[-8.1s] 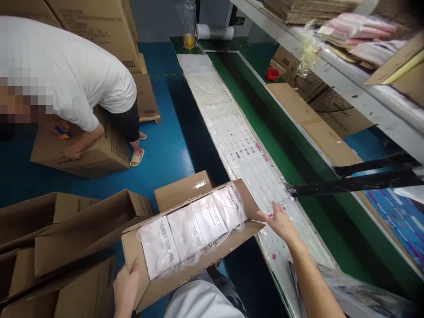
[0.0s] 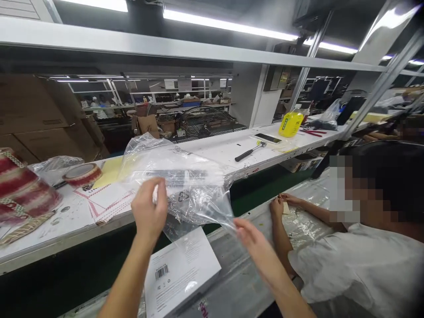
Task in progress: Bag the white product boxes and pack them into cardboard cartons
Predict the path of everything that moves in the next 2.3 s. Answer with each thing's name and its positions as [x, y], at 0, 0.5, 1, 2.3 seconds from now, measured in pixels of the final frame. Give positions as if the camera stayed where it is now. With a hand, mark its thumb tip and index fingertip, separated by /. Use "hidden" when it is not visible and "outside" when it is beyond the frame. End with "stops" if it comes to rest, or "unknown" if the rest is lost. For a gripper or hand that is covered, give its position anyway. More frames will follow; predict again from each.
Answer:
white Thunder Trail Pro product box: [180, 269] [180, 269] [193, 276] outside
clear plastic bag: [195, 208] hidden hidden outside
left hand: [164, 186]/[167, 183] [175, 179]/[174, 176] [203, 260]/[205, 257] outside

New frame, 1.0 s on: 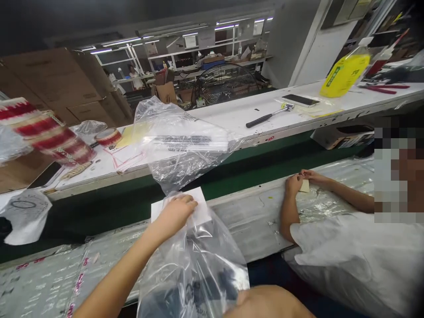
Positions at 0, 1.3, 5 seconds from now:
white Thunder Trail Pro product box: [182, 216] [165, 242] [152, 240]
clear plastic bag: hidden outside [157, 241]
left hand: [194, 209]/[197, 208] [159, 266]/[153, 263] [113, 240]/[126, 238]

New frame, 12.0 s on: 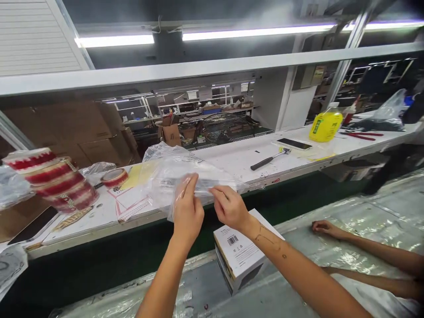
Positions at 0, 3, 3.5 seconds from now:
clear plastic bag: [197, 187] outside outside
left hand: [193, 199]/[200, 177] [133, 297]/[140, 302] outside
right hand: [219, 201]/[207, 195] outside outside

